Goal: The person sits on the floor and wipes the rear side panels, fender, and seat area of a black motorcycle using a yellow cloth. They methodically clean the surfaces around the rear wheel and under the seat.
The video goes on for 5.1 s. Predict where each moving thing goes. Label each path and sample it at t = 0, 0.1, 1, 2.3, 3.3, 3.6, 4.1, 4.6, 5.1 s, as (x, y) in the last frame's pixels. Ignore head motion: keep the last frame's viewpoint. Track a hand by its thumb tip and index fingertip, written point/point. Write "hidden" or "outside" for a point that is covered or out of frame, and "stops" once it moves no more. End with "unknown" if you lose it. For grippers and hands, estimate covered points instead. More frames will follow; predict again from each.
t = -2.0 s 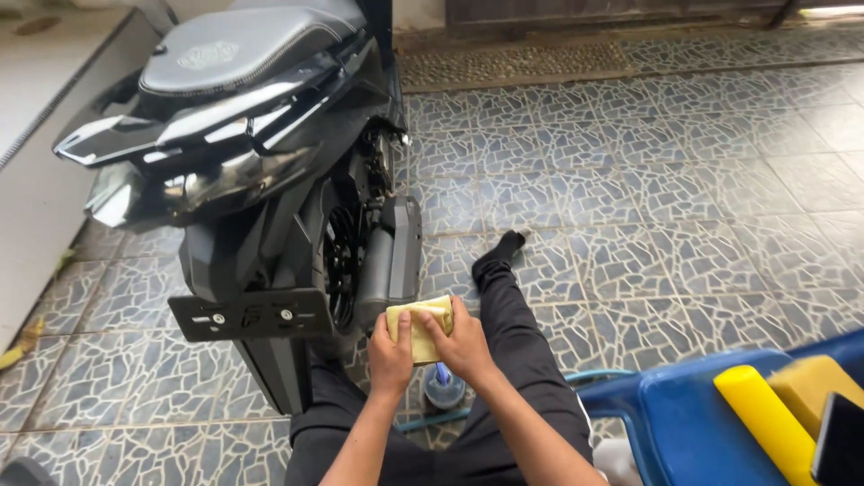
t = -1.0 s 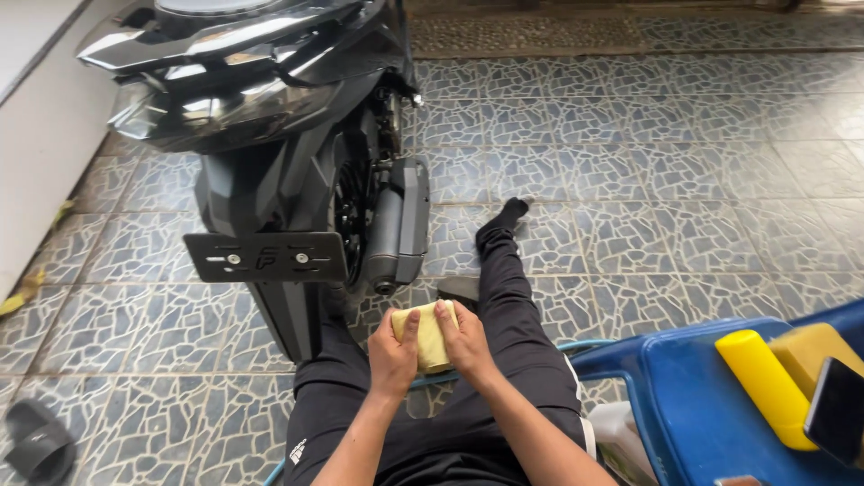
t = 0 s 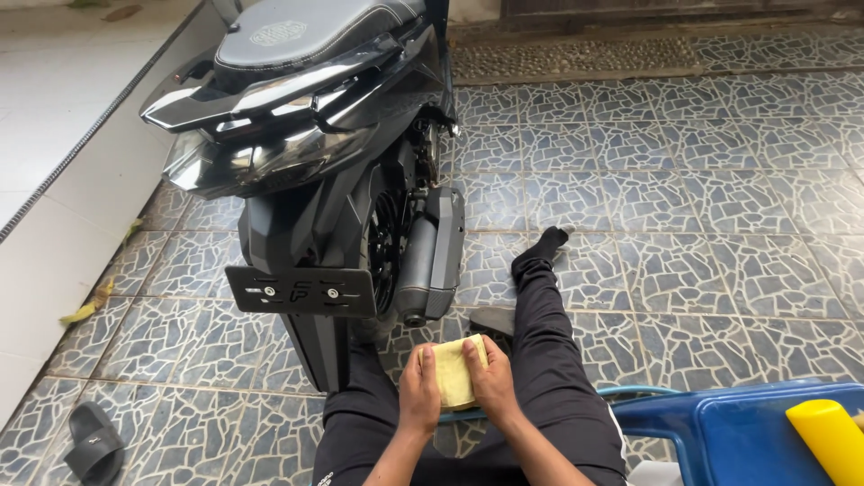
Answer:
folded yellow cloth: (454, 371) (456, 371) (445, 336) (438, 80) (441, 95) (450, 62) (437, 65) (392, 81) (409, 93)
left hand: (429, 351)/(441, 351) (440, 352)/(443, 352) (432, 333)/(433, 337) (377, 142)/(395, 105) (380, 151)/(402, 113) (385, 146)/(409, 112) (372, 145)/(407, 105) (385, 148)/(396, 130) (391, 110)/(393, 90)
right hand: (466, 344)/(462, 355) (469, 343)/(462, 355) (433, 369)/(444, 315) (423, 92)/(427, 73) (433, 104)/(437, 85) (449, 72)/(450, 52) (422, 73)/(427, 59) (385, 87)/(388, 67) (397, 95)/(402, 83)

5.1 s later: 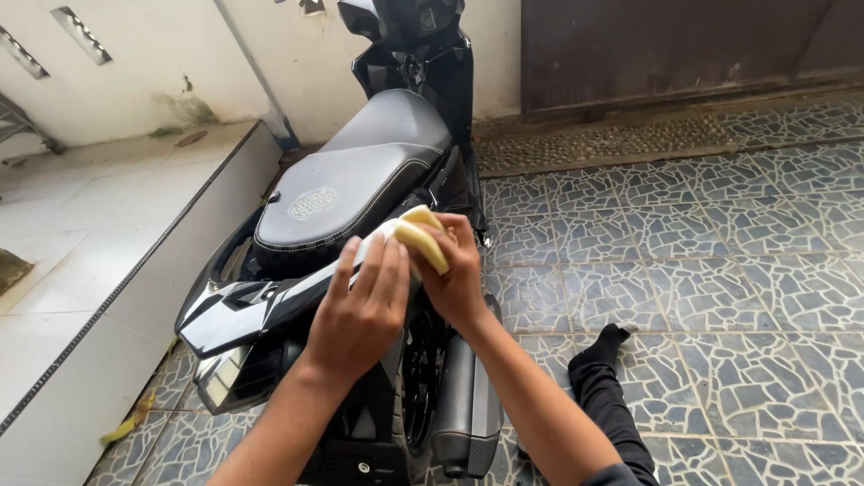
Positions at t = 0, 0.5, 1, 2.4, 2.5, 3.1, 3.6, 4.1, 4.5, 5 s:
folded yellow cloth: (421, 236) (437, 247) (458, 176) (314, 267) (363, 222) (382, 214) (419, 252) (373, 280) (361, 279) (355, 286)
left hand: (398, 276)/(400, 250) (389, 263)/(382, 229) (387, 263)/(386, 225) (292, 354)/(258, 310) (291, 355)/(259, 310) (286, 351)/(266, 297) (346, 330)/(332, 302) (311, 332)/(311, 311) (306, 336)/(310, 315) (306, 357)/(304, 321)
right hand: (407, 241)/(413, 225) (419, 254)/(429, 242) (445, 180)/(455, 174) (330, 248)/(334, 248) (353, 223)/(363, 222) (370, 228)/(384, 214) (404, 262)/(412, 244) (364, 289)/(371, 272) (340, 305)/(338, 294) (345, 301)/(350, 290)

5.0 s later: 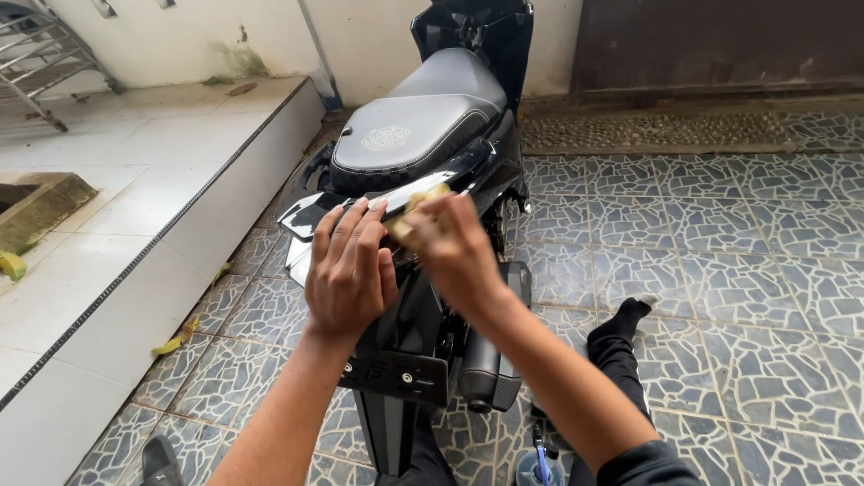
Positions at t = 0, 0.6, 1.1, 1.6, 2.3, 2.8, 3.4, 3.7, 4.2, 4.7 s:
folded yellow cloth: (416, 216) (437, 265) (444, 264) (452, 273) (481, 243) (523, 186) (515, 196) (477, 248) (502, 239) (402, 303)
left hand: (386, 251)/(382, 227) (410, 252)/(419, 216) (412, 250)/(426, 215) (442, 244)/(458, 201) (474, 217)/(492, 181) (478, 214)/(498, 178) (480, 210)/(498, 177) (482, 216)/(492, 181) (438, 243)/(450, 196) (417, 241)/(429, 207)
right hand: (406, 228)/(411, 219) (430, 270)/(444, 251) (449, 257)/(460, 258) (444, 267)/(457, 258) (470, 243)/(490, 225) (515, 189)/(530, 185) (507, 198)/(519, 198) (475, 245)/(476, 245) (492, 239)/(499, 237) (396, 316)/(404, 296)

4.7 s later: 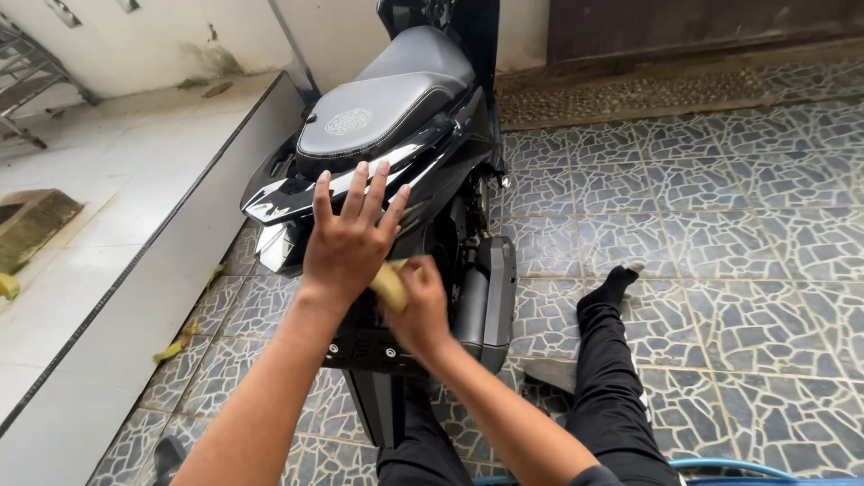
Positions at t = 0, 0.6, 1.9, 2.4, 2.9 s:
folded yellow cloth: (389, 283) (400, 275) (500, 436) (517, 444) (526, 445)
left hand: (396, 221)/(404, 187) (386, 227)/(380, 175) (498, 452)/(480, 426) (518, 448)/(498, 416) (518, 434)/(511, 428)
right hand: (384, 296)/(390, 277) (400, 278)/(402, 261) (525, 420)/(509, 417) (530, 444)/(528, 423) (533, 426)/(542, 435)

